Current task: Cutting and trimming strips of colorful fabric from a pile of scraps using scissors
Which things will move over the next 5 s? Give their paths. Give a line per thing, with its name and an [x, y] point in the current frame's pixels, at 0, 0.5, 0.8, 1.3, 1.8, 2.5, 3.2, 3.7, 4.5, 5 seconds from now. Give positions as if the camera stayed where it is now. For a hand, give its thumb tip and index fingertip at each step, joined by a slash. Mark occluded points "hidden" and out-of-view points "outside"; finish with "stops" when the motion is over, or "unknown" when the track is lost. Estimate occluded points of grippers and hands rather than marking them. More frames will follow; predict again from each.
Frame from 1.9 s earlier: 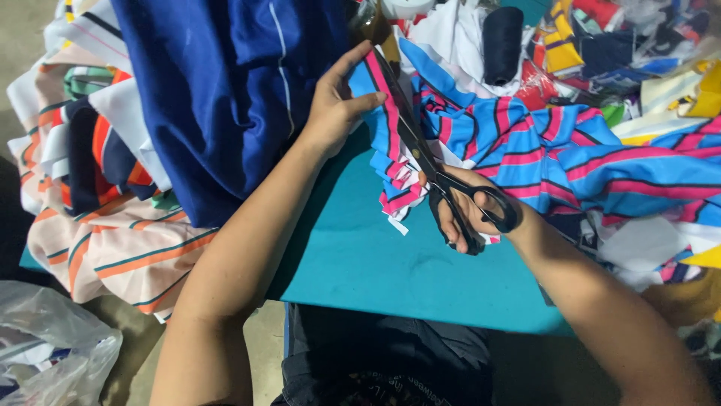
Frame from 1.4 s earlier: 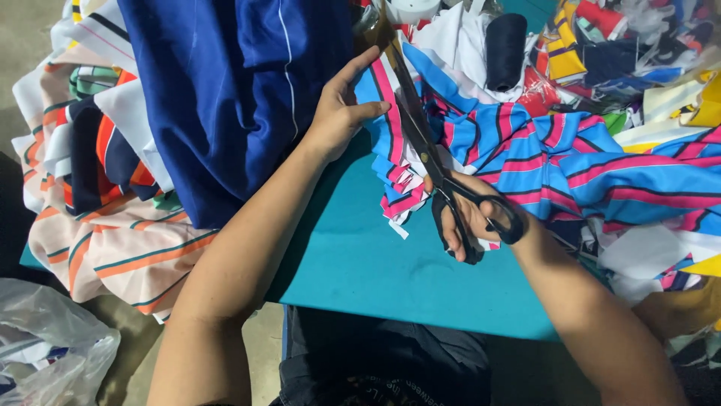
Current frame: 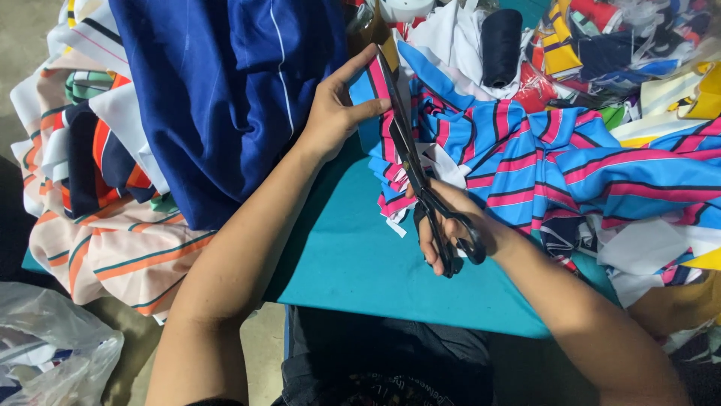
left hand: [386, 105]/[376, 50] [386, 109]/[382, 54] [387, 110]/[382, 53] [389, 115]/[383, 52] [395, 122]/[382, 52] [397, 123]/[381, 50] [396, 121]/[380, 48] [397, 124]/[380, 49] [398, 127]/[383, 51] [402, 130]/[384, 52]
right hand: [454, 226]/[406, 200] [440, 239]/[390, 194] [442, 235]/[396, 198] [455, 237]/[405, 205] [447, 230]/[405, 201] [446, 229]/[409, 203] [437, 231]/[406, 202] [440, 231]/[408, 202] [437, 232]/[406, 200] [431, 230]/[404, 198]

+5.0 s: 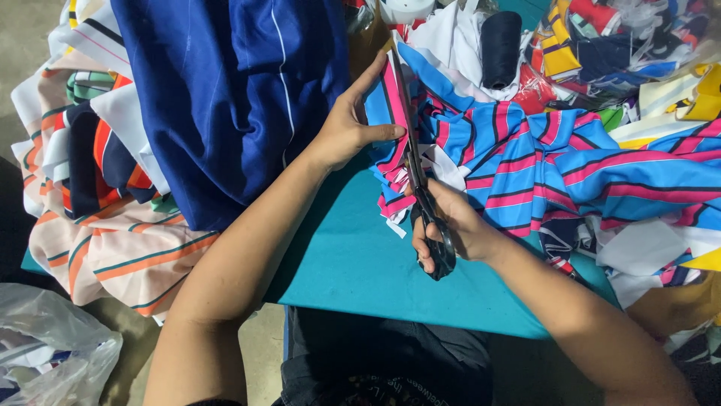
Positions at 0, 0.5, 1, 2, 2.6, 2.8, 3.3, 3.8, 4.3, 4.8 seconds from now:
left hand: [401, 131]/[384, 54] [395, 113]/[389, 59] [383, 93]/[388, 66] [388, 113]/[378, 47] [395, 122]/[383, 52] [396, 123]/[383, 51] [400, 126]/[386, 54] [399, 126]/[386, 55] [388, 99]/[391, 63] [380, 96]/[381, 64]

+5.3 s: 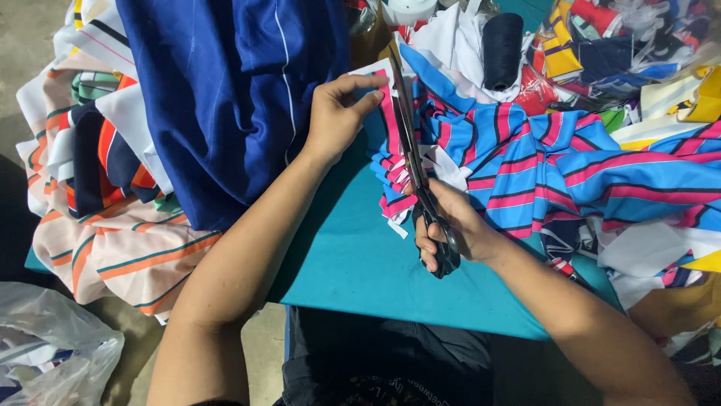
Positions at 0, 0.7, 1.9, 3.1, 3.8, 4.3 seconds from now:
small blue, pink and white striped fabric piece: [382, 111] [374, 93] [383, 95] [388, 100] stops
left hand: [380, 93]/[386, 81] [382, 96]/[376, 53] [391, 114]/[381, 52] [398, 121]/[388, 55] stops

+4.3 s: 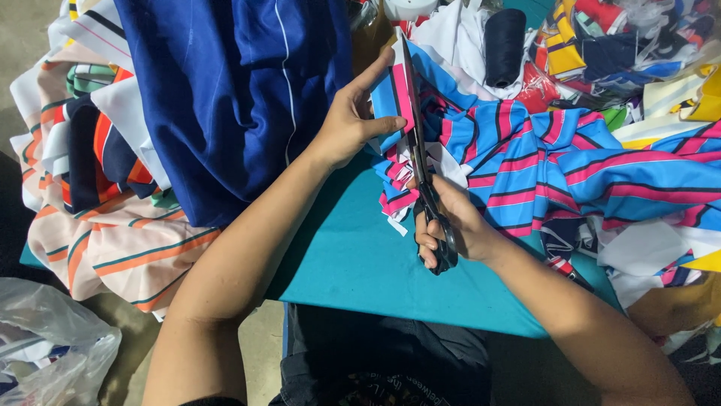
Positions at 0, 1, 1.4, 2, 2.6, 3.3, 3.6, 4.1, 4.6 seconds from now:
left hand: [401, 120]/[392, 52] [404, 125]/[392, 54] [405, 126]/[394, 54] [406, 127]/[394, 54] [407, 129]/[393, 54] [409, 133]/[397, 57] [409, 133]/[398, 57] [382, 81]/[362, 55] [377, 81]/[371, 73]

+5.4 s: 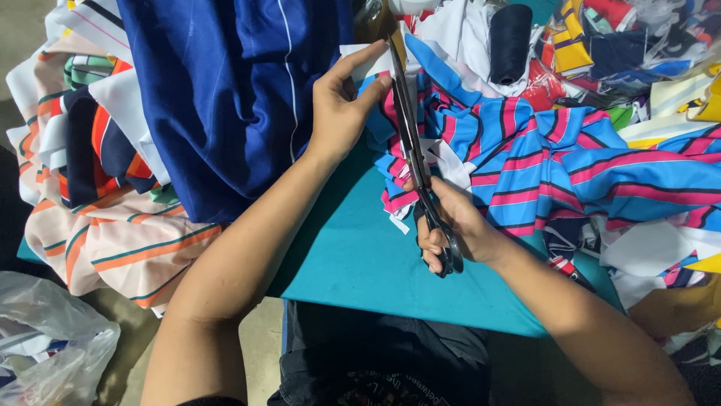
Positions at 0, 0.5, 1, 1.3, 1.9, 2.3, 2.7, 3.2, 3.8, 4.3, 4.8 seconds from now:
left hand: [389, 79]/[383, 45] [404, 99]/[386, 36] [405, 103]/[386, 32] [408, 104]/[387, 31] [409, 107]/[388, 33] [390, 77]/[371, 45] [383, 72]/[384, 71] [391, 86]/[391, 51] [394, 93]/[386, 41] [401, 97]/[389, 41] [407, 101]/[392, 43]

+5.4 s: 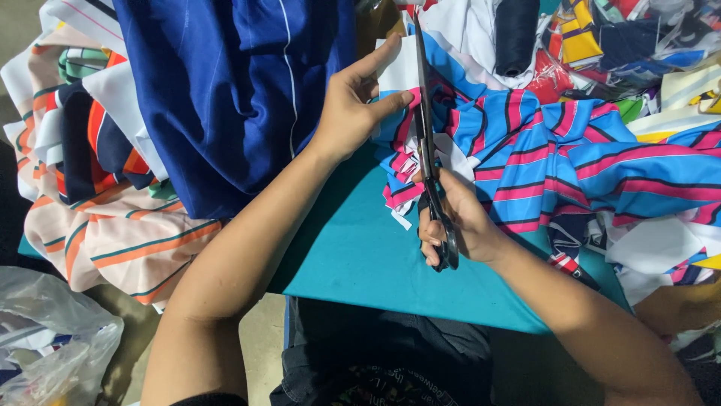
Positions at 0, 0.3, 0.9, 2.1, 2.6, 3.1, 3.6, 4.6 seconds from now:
large black scissors: [426, 157] [425, 157] [429, 155] [437, 147] [434, 149] [433, 150] [435, 150] [439, 151]
small blue, pink and white striped fabric piece: [399, 88] [399, 88] [405, 93] [406, 97] [400, 93] [405, 97] [407, 98] [412, 102]
left hand: [411, 97]/[397, 36] [411, 98]/[398, 36] [417, 109]/[408, 44] [416, 111]/[409, 47] [410, 102]/[397, 41] [417, 110]/[410, 47] [419, 111]/[413, 47] [424, 117]/[420, 53]
right hand: [429, 231]/[412, 184] [417, 228]/[407, 184] [420, 227]/[411, 179] [440, 214]/[418, 161] [444, 212]/[415, 167] [435, 216]/[416, 171] [428, 210]/[419, 173] [432, 206]/[420, 172]

